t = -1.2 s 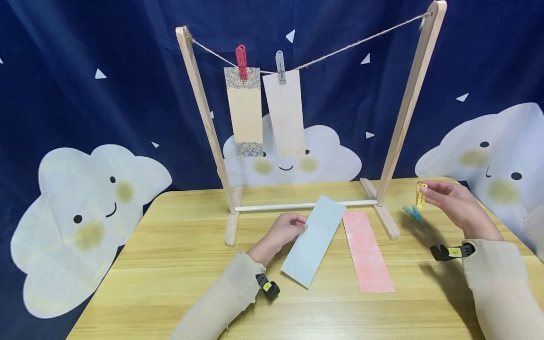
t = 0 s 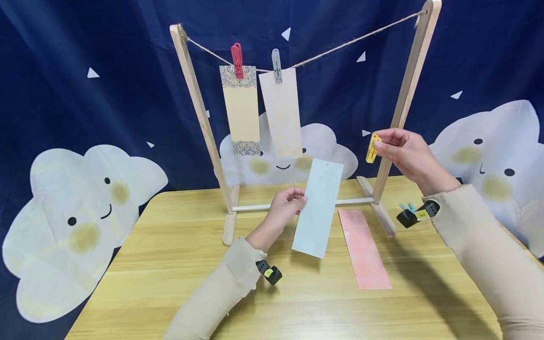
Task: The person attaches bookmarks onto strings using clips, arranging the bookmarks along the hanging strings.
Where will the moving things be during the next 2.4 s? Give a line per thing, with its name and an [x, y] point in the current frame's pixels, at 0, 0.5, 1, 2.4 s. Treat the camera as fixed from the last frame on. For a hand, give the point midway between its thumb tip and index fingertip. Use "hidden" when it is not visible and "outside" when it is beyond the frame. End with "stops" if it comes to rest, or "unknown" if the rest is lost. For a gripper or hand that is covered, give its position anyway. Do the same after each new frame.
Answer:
light blue bookmark: [318, 208] [322, 191] [322, 171] [324, 132]
yellow clip: [372, 148] [362, 116] [357, 89] [332, 31]
left hand: [306, 197] [309, 181] [307, 164] [309, 128]
right hand: [373, 140] [363, 107] [358, 75] [336, 15]

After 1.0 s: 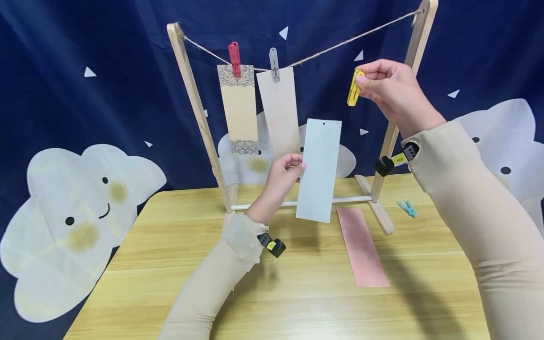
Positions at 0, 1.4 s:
light blue bookmark: [320, 170] [322, 131]
yellow clip: [354, 88] [329, 30]
left hand: [305, 163] [306, 127]
right hand: [355, 74] [333, 14]

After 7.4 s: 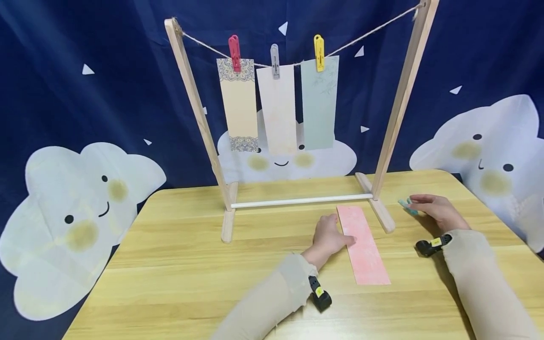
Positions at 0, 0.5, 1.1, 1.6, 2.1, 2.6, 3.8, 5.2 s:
pink bookmark: [363, 245] [364, 245] [356, 242] [354, 241] [353, 240] [354, 241] [328, 241] [341, 179]
turquoise clip: [408, 206] [409, 206] [408, 205] [407, 205] [408, 204] [410, 204] [411, 188] [381, 125]
left hand: [348, 230] [352, 233] [347, 233] [354, 240] [351, 236] [356, 237] [319, 228] [325, 173]
right hand: [408, 201] [403, 201] [404, 201] [403, 202] [403, 202] [405, 201] [409, 179] [380, 114]

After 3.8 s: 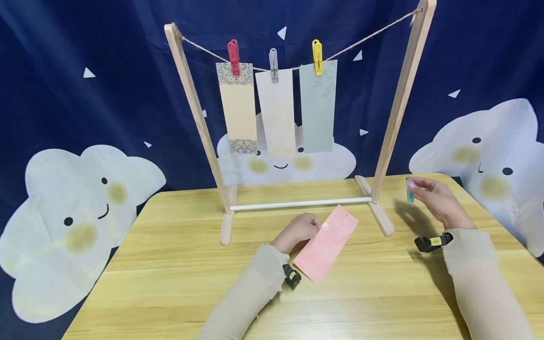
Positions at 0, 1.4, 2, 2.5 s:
pink bookmark: [326, 244] [340, 182] [343, 152] [350, 132]
turquoise clip: [410, 191] [377, 128] [370, 86] [372, 34]
left hand: [318, 231] [324, 176] [326, 150] [332, 131]
right hand: [408, 182] [379, 117] [371, 69] [376, 15]

